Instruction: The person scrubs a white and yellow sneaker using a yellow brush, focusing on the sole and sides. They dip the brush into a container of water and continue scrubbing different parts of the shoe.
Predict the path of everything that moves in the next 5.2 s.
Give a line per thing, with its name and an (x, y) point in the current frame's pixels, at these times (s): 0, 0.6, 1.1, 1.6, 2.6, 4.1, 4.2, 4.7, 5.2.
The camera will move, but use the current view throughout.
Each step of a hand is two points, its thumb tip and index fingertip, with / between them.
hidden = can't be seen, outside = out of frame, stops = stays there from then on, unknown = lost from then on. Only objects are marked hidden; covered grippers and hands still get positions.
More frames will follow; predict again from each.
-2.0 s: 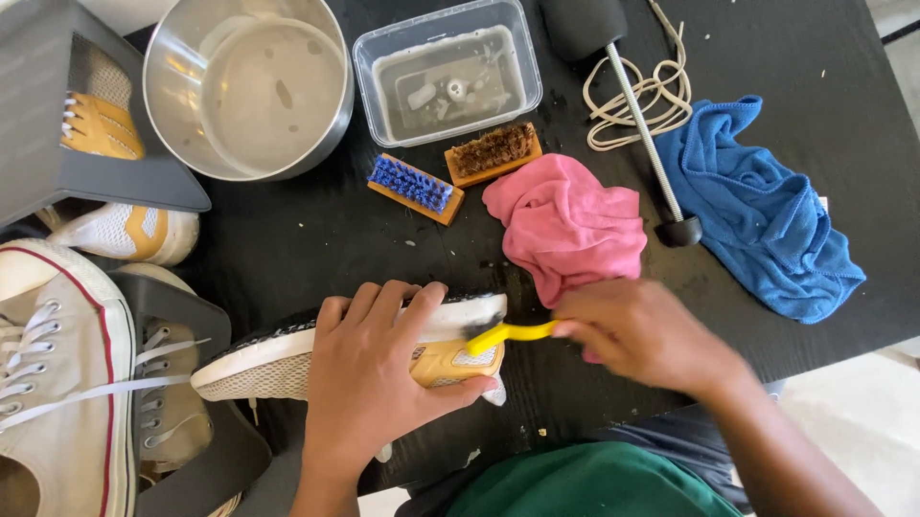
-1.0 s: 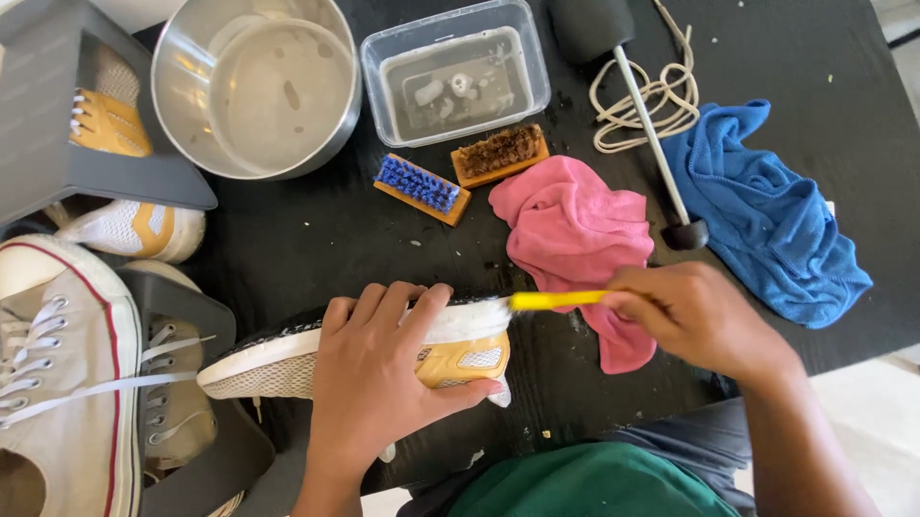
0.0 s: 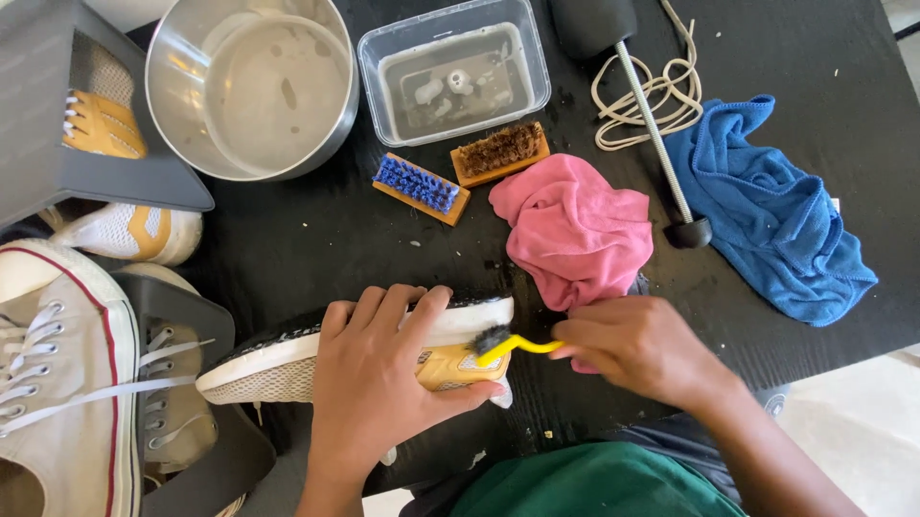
yellow-handled brush: (538, 346) (552, 331) (549, 341) (541, 342) (537, 339) (540, 338) (549, 339) (557, 324) (539, 323)
right hand: (561, 356)/(562, 341) (577, 337)/(584, 343) (569, 353)/(571, 333) (562, 349)/(577, 355) (558, 342)/(586, 354) (558, 343)/(577, 360) (570, 345)/(591, 358) (582, 326)/(604, 343) (555, 328)/(560, 323)

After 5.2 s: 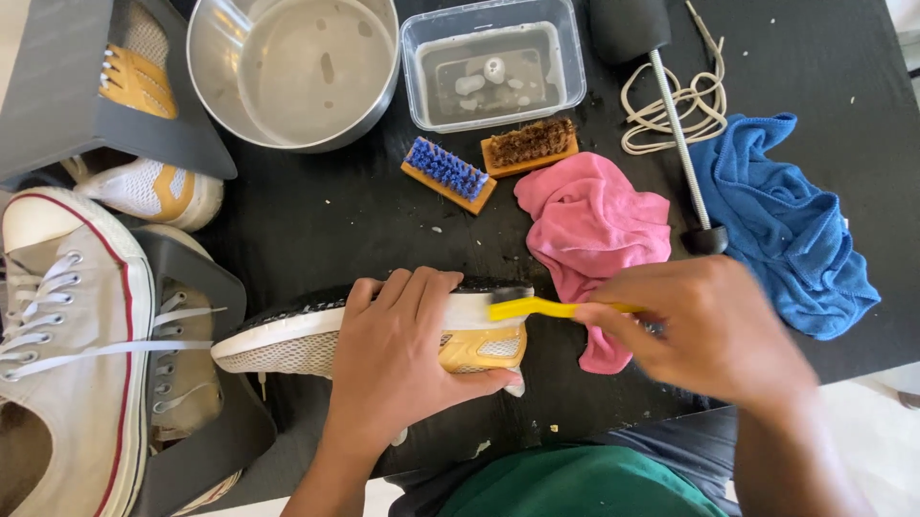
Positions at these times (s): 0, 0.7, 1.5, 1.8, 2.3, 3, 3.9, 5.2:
white and yellow sneaker: (377, 339) (375, 340) (378, 342) (382, 340) (383, 339) (373, 351) (371, 358) (383, 352)
yellow-handled brush: (563, 310) (588, 302) (650, 229) (534, 378) (532, 383) (525, 323) (505, 345) (553, 345)
left hand: (523, 381)/(452, 291) (522, 388)/(447, 293) (482, 312)/(463, 277) (444, 296)/(459, 270) (445, 294)/(459, 275) (456, 326)/(398, 303) (498, 381)/(393, 320) (499, 377)/(403, 307)
right hand: (581, 315)/(584, 313) (613, 309)/(611, 303) (636, 265)/(653, 285) (565, 328)/(496, 297) (560, 331)/(492, 321) (576, 331)/(525, 311) (547, 349)/(497, 331) (572, 360)/(561, 357)

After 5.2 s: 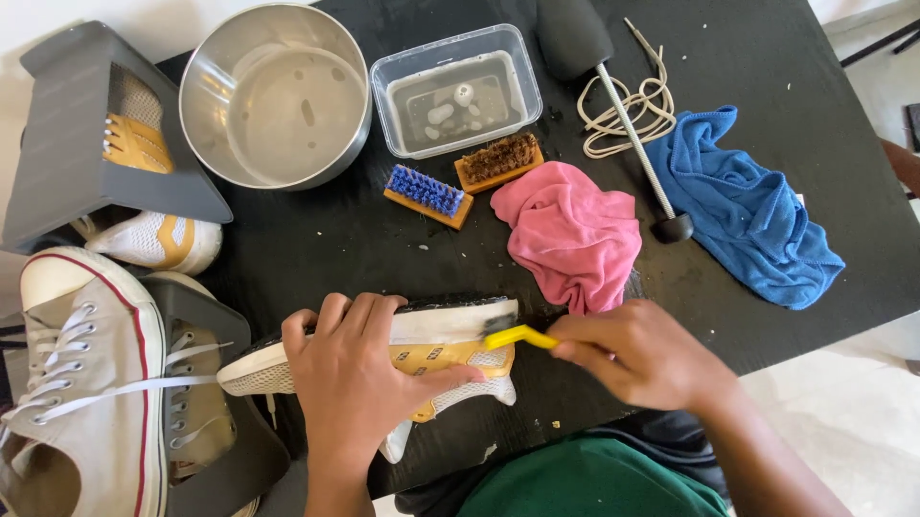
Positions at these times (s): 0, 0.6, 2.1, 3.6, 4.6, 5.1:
white and yellow sneaker: (381, 362) (379, 357) (357, 370) (372, 370) stops
yellow-handled brush: (540, 339) (500, 341) (554, 311) (542, 327) (490, 340) (530, 310)
left hand: (492, 374)/(396, 318) (493, 371)/(395, 319) (475, 373)/(432, 302) (495, 384)/(422, 320) stops
right hand: (560, 350)/(550, 350) (522, 355)/(509, 340) (568, 325)/(556, 308) (557, 338)/(570, 341) (497, 355)/(531, 363) (535, 325)/(543, 313)

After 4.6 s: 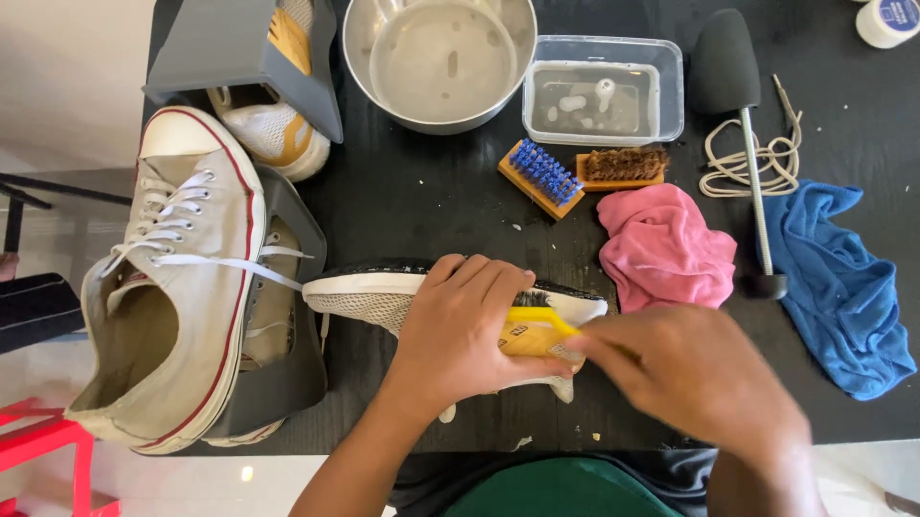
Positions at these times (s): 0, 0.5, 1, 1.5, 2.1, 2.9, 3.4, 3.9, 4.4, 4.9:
white and yellow sneaker: (457, 319) (455, 318) (456, 319) (457, 318) (459, 325) (464, 326) (493, 336) (478, 346) (501, 374) (493, 366)
yellow-handled brush: (572, 332) (619, 316) (621, 332) (563, 319) (585, 322) (581, 324) (667, 308) (627, 342) (584, 291) (480, 247)
left hand: (579, 370)/(525, 288) (577, 372)/(521, 288) (572, 379)/(505, 277) (572, 380)/(503, 277) (573, 383)/(499, 271) (574, 378)/(502, 256) (532, 327)/(496, 263) (391, 350)/(410, 294) (447, 449)/(419, 427) (481, 470)/(460, 436)
right hand: (579, 348)/(606, 367) (625, 330)/(626, 323) (627, 343)/(666, 370) (567, 329)/(607, 356) (594, 332)/(626, 348) (592, 339)/(641, 360) (674, 332)/(696, 366) (622, 349)/(605, 305) (580, 295)/(563, 260) (486, 257)/(456, 232)

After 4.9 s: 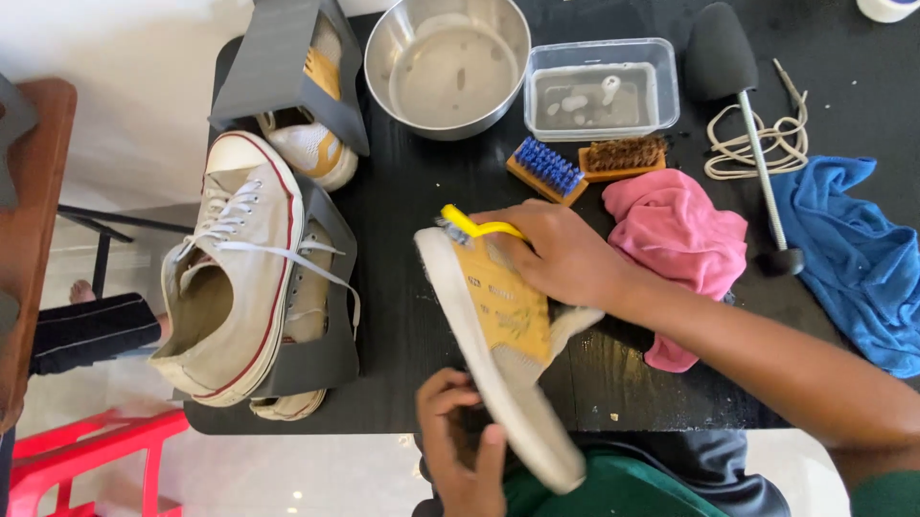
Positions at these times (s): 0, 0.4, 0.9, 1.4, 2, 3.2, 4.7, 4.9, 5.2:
white and yellow sneaker: (506, 333) (531, 305) (517, 295) (514, 295) (520, 296) stops
yellow-handled brush: (492, 228) (496, 233) (551, 337) (525, 318) (567, 330) (590, 325) (598, 329) (554, 326) (576, 333)
left hand: (495, 423)/(479, 400) (458, 363)/(424, 334) (523, 349)/(454, 286) (509, 345)/(447, 292) (511, 345)/(445, 293) (548, 352)/(482, 295) (550, 348)/(479, 295) (550, 349)/(474, 299) (545, 353)/(463, 306)
right hand: (497, 235)/(470, 217) (504, 239)/(497, 214) (651, 360)/(547, 323) (605, 335)/(518, 312) (674, 365)/(566, 329) (657, 352)/(595, 332) (683, 341)/(601, 328) (627, 344)/(554, 326) (659, 355)/(579, 336)

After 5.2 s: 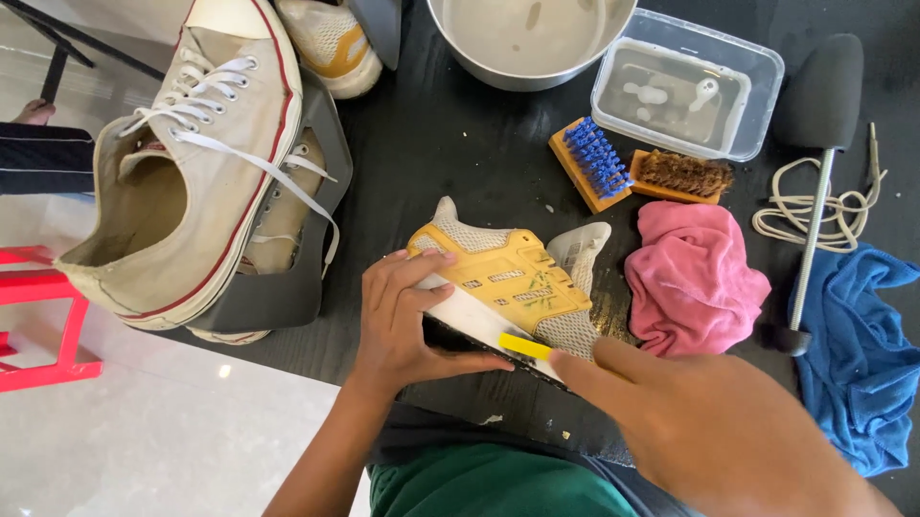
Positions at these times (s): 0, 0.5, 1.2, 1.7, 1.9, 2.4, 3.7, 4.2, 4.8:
white and yellow sneaker: (517, 299) (519, 295) (518, 296) (517, 296) (518, 295) (520, 299) (513, 312) (517, 321) (508, 306)
yellow-handled brush: (555, 356) (522, 344) (551, 354) (532, 334) (518, 321) (559, 338) (534, 282) (584, 302) (561, 330)
left hand: (516, 367)/(447, 296) (502, 358)/(434, 292) (502, 359)/(436, 289) (500, 358)/(434, 290) (496, 357)/(430, 290) (498, 355)/(432, 288) (482, 390)/(432, 285) (453, 318)/(448, 314) (499, 339)/(510, 311)
right hand: (632, 408)/(558, 361) (588, 409)/(517, 344) (616, 413)/(546, 355) (587, 383)/(519, 328) (575, 375)/(506, 316) (631, 389)/(550, 339) (612, 322)/(536, 290) (627, 321)/(598, 300) (606, 345)/(566, 317)

